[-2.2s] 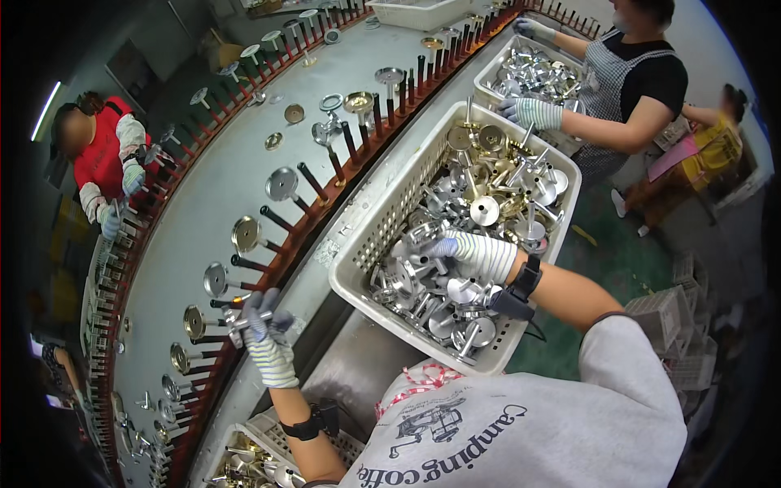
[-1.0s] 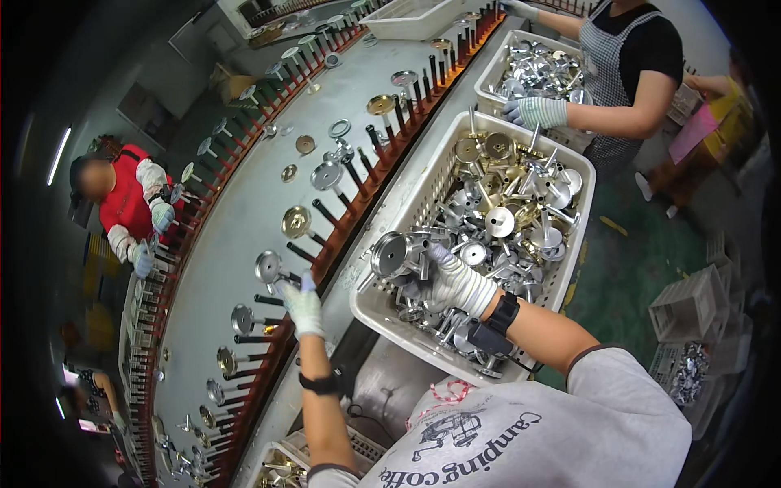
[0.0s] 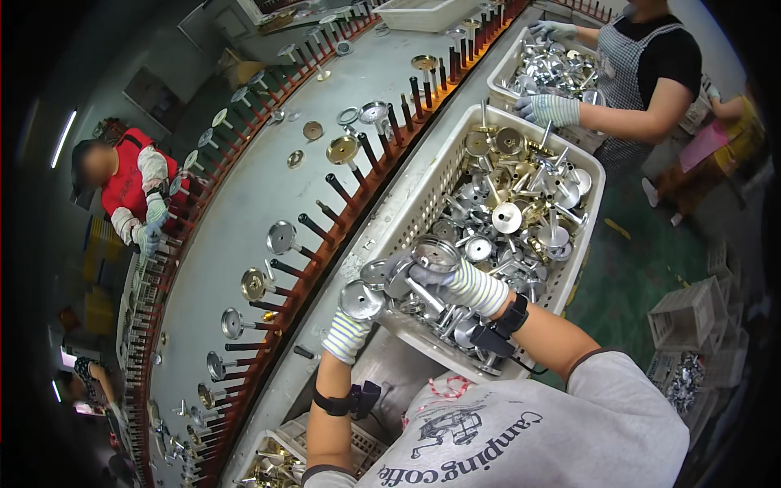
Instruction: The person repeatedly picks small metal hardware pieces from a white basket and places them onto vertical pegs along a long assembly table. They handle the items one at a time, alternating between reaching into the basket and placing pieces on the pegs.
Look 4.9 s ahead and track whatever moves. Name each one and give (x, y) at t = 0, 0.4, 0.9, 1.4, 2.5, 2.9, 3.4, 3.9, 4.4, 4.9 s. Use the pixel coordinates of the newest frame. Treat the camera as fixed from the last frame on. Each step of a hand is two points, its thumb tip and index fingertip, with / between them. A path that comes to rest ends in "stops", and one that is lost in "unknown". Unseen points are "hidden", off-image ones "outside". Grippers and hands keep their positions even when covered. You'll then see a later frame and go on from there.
silver disc with stem: (360, 299) (278, 231) (204, 390) (204, 390) (204, 390) (204, 390) (204, 390) (204, 390) hidden hidden
silver disc with stem: (378, 273) (283, 259) (296, 292) (340, 287) (260, 338) (243, 296) (206, 372) stops
silver disc with stem: hidden hidden hidden (339, 298) (316, 326) (267, 303) (294, 344) (271, 281) (208, 370) (208, 370)
brass disc with stem: hidden hidden hidden hidden hidden hidden (467, 191) (400, 240) (386, 258) (320, 278)
left hand: (383, 296)/(375, 273) (300, 236)/(290, 230) (306, 280)/(299, 273) (368, 283)/(373, 274) (356, 294)/(350, 274) (279, 285)/(269, 285) (314, 315)/(318, 308) (291, 270)/(296, 274) (369, 291)/(385, 293) (343, 285)/(354, 278)
right hand: (417, 273)/(408, 261) (425, 251)/(419, 246) (414, 258)/(411, 245) (436, 241)/(435, 219) (530, 188)/(531, 168) (530, 191)/(531, 176) (542, 177)/(520, 172) (471, 219)/(439, 227) (451, 237)/(427, 232) (455, 242)/(434, 225)

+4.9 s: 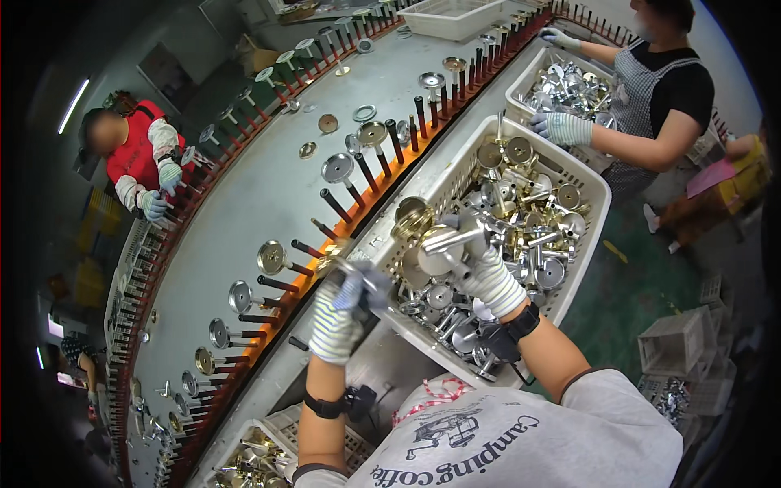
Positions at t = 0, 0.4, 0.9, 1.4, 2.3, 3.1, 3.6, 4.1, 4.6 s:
brass disc with stem: (334, 260) (272, 238) (263, 263) (263, 263) (263, 263) (263, 263) hidden hidden hidden
brass disc with stem: (411, 217) (414, 219) (409, 220) (395, 249) (261, 251) (195, 391) stops
brass disc with stem: hidden hidden hidden hidden (405, 236) (404, 243) (381, 273) (252, 255) (232, 305)
brass disc with stem: (416, 268) (415, 270) (411, 279) (402, 308) (403, 296) (404, 302) (395, 327) (405, 310) (405, 297)
brass disc with stem: (438, 249) (445, 250) (447, 257) (437, 279) (437, 272) (433, 276) (412, 302) (423, 270) (431, 259)
silver disc with stem: hidden (477, 232) (480, 234) (465, 251) (465, 244) (460, 249) (432, 270) (448, 244) (458, 235)
left hand: (355, 270)/(365, 265) (292, 238)/(289, 239) (307, 273)/(285, 263) (400, 278)/(400, 252) (275, 256)/(274, 250) (284, 314)/(271, 310) (389, 293)/(396, 269) (265, 265)/(258, 259) (252, 305)/(243, 305)
right hand: (471, 237)/(449, 220) (483, 225)/(454, 218) (463, 239)/(444, 230) (450, 248)/(431, 250) (462, 240)/(437, 240) (455, 246)/(429, 246) (428, 292)/(403, 280) (415, 307)/(409, 277) (454, 240)/(426, 243)

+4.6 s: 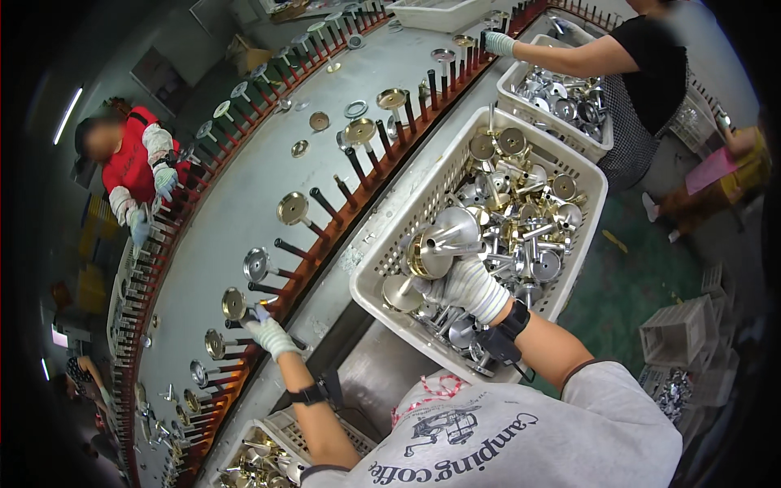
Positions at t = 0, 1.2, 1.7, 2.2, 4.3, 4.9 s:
brass disc with stem: (233, 304) (192, 374) (192, 374) (192, 374) hidden hidden
brass disc with stem: (402, 293) (257, 258) (245, 278) (245, 278) (245, 278) hidden
brass disc with stem: (428, 254) (418, 274) (426, 254) (406, 280) (188, 377) (188, 377)
silver disc with stem: (455, 229) (435, 248) (451, 217) (419, 244) (261, 303) (255, 263)
left hand: (253, 303)/(244, 303) (277, 248)/(278, 245) (393, 306)/(357, 276) (413, 306)/(390, 265) (327, 289)/(329, 275) (283, 258)/(280, 257)
right hand: (451, 235)/(423, 238) (445, 242)/(423, 245) (446, 236)/(424, 238) (429, 250)/(405, 258) (535, 260)/(512, 252) (478, 223)/(471, 217)

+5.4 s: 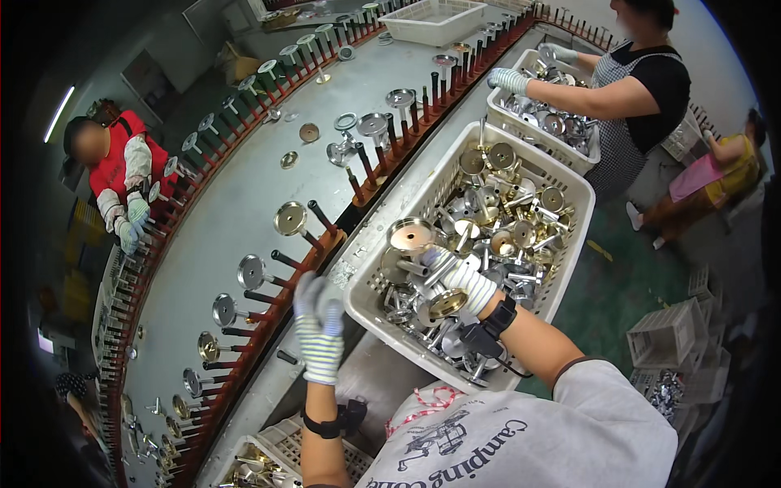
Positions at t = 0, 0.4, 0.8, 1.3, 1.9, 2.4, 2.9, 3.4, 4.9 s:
brass disc with stem: (410, 237) (382, 244) (311, 239) (263, 248) (207, 344) (207, 344) (207, 344) (207, 344) hidden
silver disc with stem: hidden hidden (400, 253) (415, 231) (376, 252) (287, 204) (184, 392) stops
brass disc with stem: hidden hidden hidden (388, 273) (375, 289) (384, 282) (386, 274) (362, 271) (242, 262)
brass disc with stem: (447, 304) hidden hidden hidden (442, 324) (446, 321) (435, 319) (425, 317) (363, 266)
silver disc with stem: hidden hidden hidden hidden hidden hidden (420, 300) (415, 290) (413, 322)
left hand: (334, 301)/(316, 280) (389, 267)/(375, 248) (323, 244)/(320, 236) (284, 263)/(269, 256) (358, 283)/(350, 256) (299, 222)/(292, 214) (309, 254)/(299, 247) (370, 285)/(375, 286) (261, 259)/(253, 249)
right hand: (419, 252)/(407, 256) (400, 261)/(394, 254) (393, 272)/(393, 258) (407, 255)/(395, 268) (401, 283)/(389, 277) (407, 277)/(393, 274) (401, 261)/(389, 267) (396, 257)/(389, 254) (394, 282)/(385, 281)

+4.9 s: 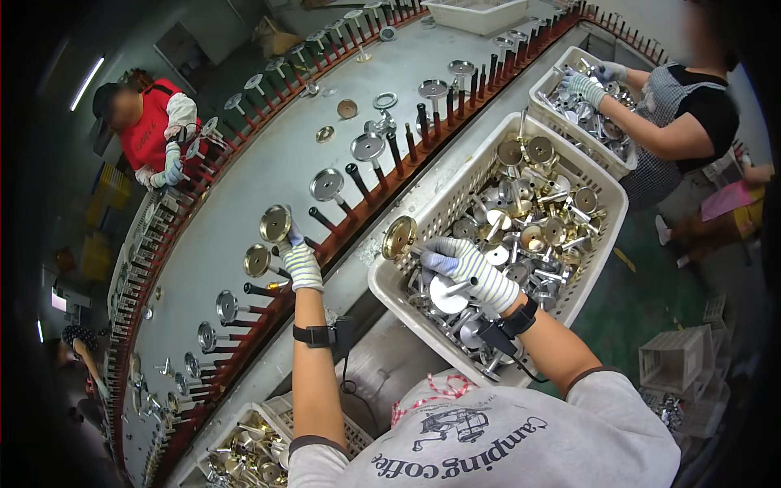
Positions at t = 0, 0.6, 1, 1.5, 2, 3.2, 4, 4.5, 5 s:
brass disc with stem: (276, 223) (255, 265) (255, 265) (255, 265) (255, 265) hidden hidden hidden hidden
brass disc with stem: (399, 237) (420, 223) (440, 258) (325, 313) (280, 272) (244, 304) stops
silver disc with stem: (449, 293) (454, 288) (445, 282) (321, 284) (281, 245) (217, 318) (217, 318) hidden hidden
brass disc with stem: hidden hidden hidden hidden hidden (491, 197) (358, 197) (337, 174) (201, 365)
brass disc with stem: hidden hidden hidden hidden hidden hidden (496, 225) (482, 219) (488, 219)
left hand: (294, 222)/(287, 213) (381, 279)/(373, 259) (418, 281)/(419, 271) (339, 290)/(334, 271) (287, 254)/(277, 251) (343, 212)/(339, 214) (368, 208)/(360, 193) (341, 184)/(338, 183) (410, 274)/(426, 254)
right hand: (428, 257)/(418, 254) (422, 263)/(412, 266) (426, 259)/(423, 239) (472, 235)/(468, 199) (498, 240)/(494, 218) (463, 222)/(444, 220) (462, 222)/(439, 222) (463, 217)/(439, 218) (468, 219)/(447, 216)

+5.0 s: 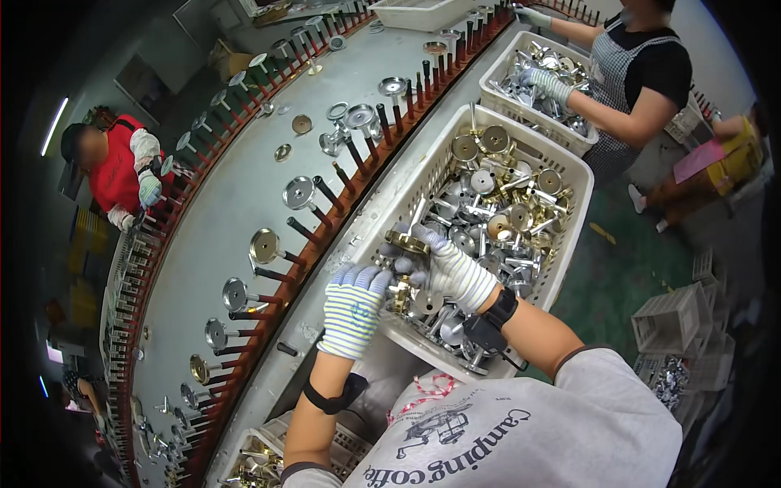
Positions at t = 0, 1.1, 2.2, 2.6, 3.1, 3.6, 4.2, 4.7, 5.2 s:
brass disc with stem: (408, 242) (209, 293) (196, 356) (196, 356) (196, 356) (196, 356) hidden hidden hidden
brass disc with stem: (400, 294) (241, 307) (260, 282) (282, 211) (205, 350) stops
brass disc with stem: hidden hidden hidden hidden (404, 305) (384, 261) (277, 194) (264, 236) (264, 236)
silver disc with stem: hidden hidden hidden (387, 232) (374, 269) (365, 276) (269, 222) (275, 276) (381, 300)
brass disc with stem: hidden hidden (441, 222) (432, 251) (428, 276) (427, 273) (426, 269) (428, 259) (435, 255)
left hand: (374, 293)/(385, 270) (264, 267)/(254, 252) (304, 253)/(300, 241) (300, 221)/(294, 219) (370, 279)/(369, 254) (369, 291)/(366, 274) (299, 228)/(282, 207) (307, 257)/(292, 240) (370, 288)/(371, 271)
right hand: (419, 229)/(399, 229) (505, 237)/(488, 214) (453, 212)/(444, 209) (427, 220)/(412, 225) (416, 239)/(399, 251) (398, 246)/(384, 254) (413, 233)/(398, 249) (419, 221)/(404, 239) (432, 217)/(411, 237)

